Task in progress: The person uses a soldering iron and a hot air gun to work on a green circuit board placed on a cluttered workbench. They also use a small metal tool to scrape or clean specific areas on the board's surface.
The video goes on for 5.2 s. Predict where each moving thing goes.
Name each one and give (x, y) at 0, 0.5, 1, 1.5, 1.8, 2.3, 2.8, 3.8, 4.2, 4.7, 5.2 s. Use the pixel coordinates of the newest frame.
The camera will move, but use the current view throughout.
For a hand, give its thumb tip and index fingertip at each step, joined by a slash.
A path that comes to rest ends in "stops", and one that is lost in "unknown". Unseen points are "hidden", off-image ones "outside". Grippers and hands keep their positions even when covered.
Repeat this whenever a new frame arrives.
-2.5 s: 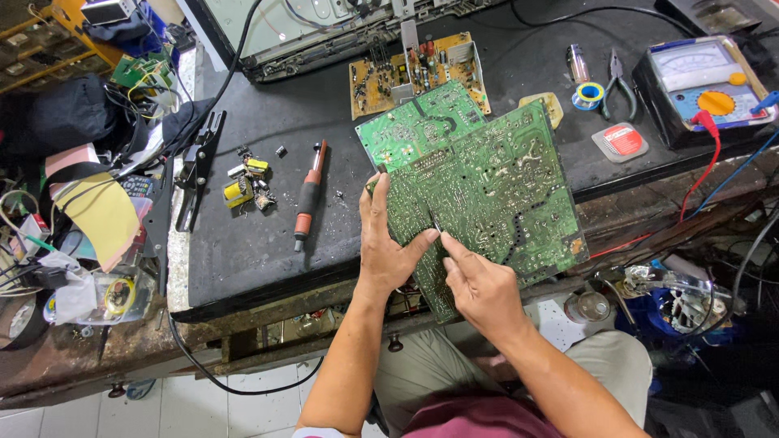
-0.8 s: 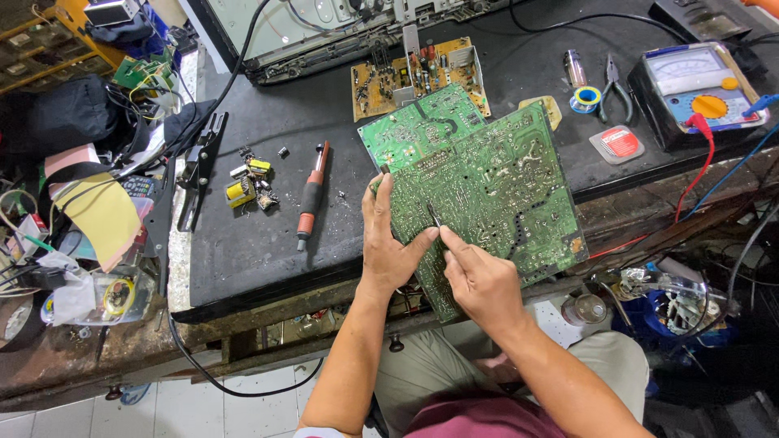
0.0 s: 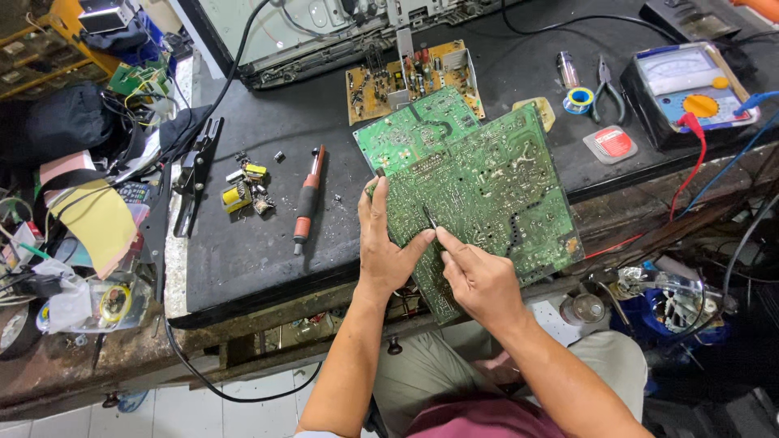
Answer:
thin metal scraping tool: (437, 230) (437, 228) (435, 228) (433, 225) (436, 225) (446, 244) (445, 244) (448, 247) stops
left hand: (432, 230)/(379, 179) (431, 228)/(378, 178) (431, 230)/(377, 179) (428, 229)/(376, 181) (431, 231)/(378, 180) (437, 238)/(381, 179) (435, 235)/(378, 179) (440, 240)/(379, 180) stops
right hand: (448, 254)/(433, 233) (446, 252)/(434, 233) (446, 252)/(431, 230) (443, 250)/(428, 229) (447, 247)/(433, 222) (453, 267)/(441, 246) (455, 268)/(444, 248) stops

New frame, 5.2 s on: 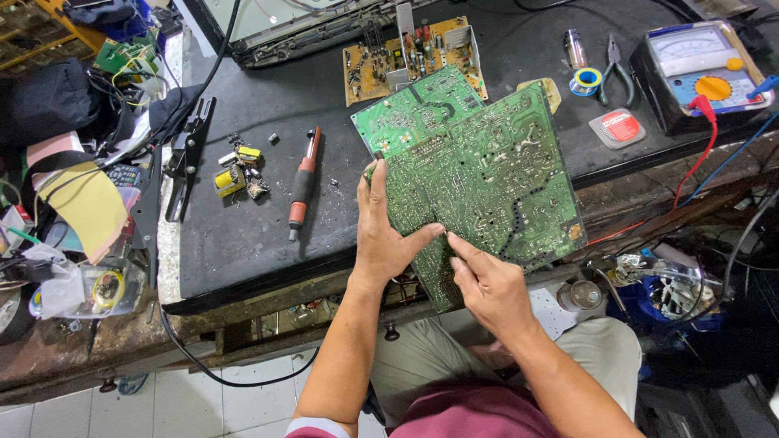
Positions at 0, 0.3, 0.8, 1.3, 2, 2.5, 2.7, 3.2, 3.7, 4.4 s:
thin metal scraping tool: (449, 235) (455, 241) (451, 241) (453, 248) (451, 251) (446, 256) (443, 255) (443, 253) (443, 250) (440, 247)

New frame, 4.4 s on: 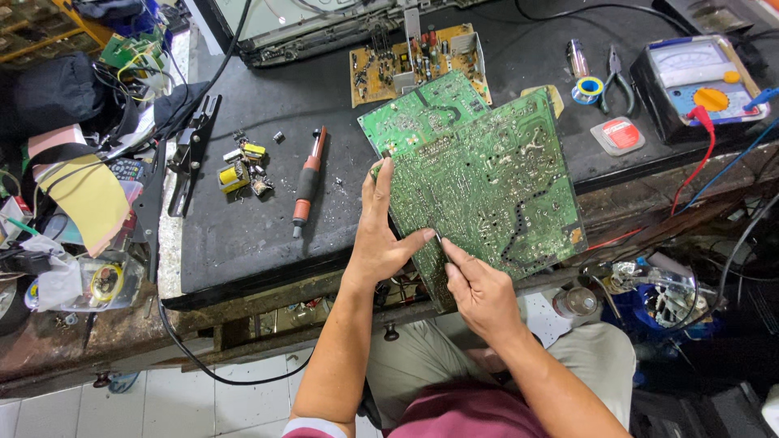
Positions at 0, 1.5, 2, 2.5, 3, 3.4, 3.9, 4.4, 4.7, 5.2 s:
large green circuit board: (478, 195) (479, 195) (479, 194) (480, 194) (479, 195) (479, 196) (480, 204) (476, 205) (469, 191) (460, 189)
thin metal scraping tool: (443, 247) (442, 244) (439, 241) (438, 234) (437, 227) (430, 219) (619, 156) (574, 142) stops
left hand: (434, 229)/(384, 160) (434, 228)/(383, 160) (432, 224)/(385, 160) (430, 222)/(385, 162) (429, 220)/(385, 162) (427, 220)/(384, 165) (425, 214)/(384, 171) (424, 208)/(356, 170) (409, 187)/(344, 142) (401, 185)/(359, 149)
right hand: (451, 266)/(442, 241) (451, 261)/(440, 237) (449, 263)/(440, 238) (445, 255)/(437, 229) (448, 249)/(436, 227) (444, 243)/(432, 219) (617, 171)/(620, 151) (570, 173)/(565, 166) (566, 165)/(555, 160) (711, 94)/(713, 86)

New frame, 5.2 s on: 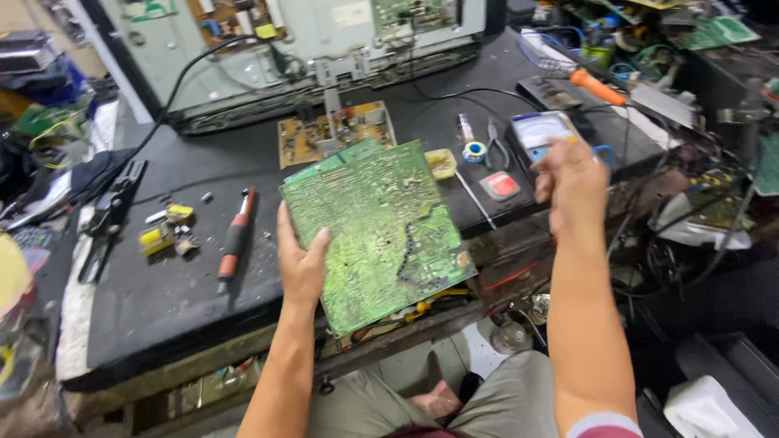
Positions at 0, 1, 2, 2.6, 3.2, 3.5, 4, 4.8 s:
red and black desoldering pump: (236, 241) (236, 241) (239, 212) (237, 253) (236, 261) (250, 268) (259, 267) (208, 244)
orange-handled soldering iron: (585, 82) hidden (640, 202) (410, 215) (408, 218) (408, 220) (402, 221) (401, 223)
left hand: (326, 234)/(285, 204) (297, 224)/(283, 199) (256, 210)/(241, 214) (250, 230)/(247, 228) (226, 241)/(241, 223) (212, 236)/(275, 248) (254, 249)/(266, 231) (226, 236)/(227, 224)

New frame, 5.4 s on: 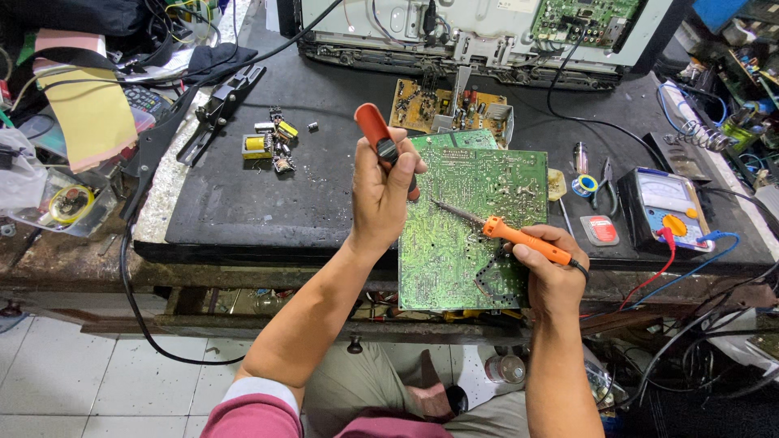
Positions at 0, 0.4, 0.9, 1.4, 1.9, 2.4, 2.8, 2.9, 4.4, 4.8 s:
red and black desoldering pump: (388, 152) (403, 147) (412, 144) (425, 153) (371, 180) (374, 152) (404, 151) (406, 151) (426, 160) (362, 184)
left hand: (407, 156)/(405, 136) (421, 155)/(421, 136) (431, 153)/(431, 135) (445, 168)/(447, 154) (364, 164)/(387, 200) (393, 163)/(395, 145) (422, 160)/(423, 143) (424, 159)/(424, 141) (436, 174)/(442, 157) (364, 176)/(382, 205)

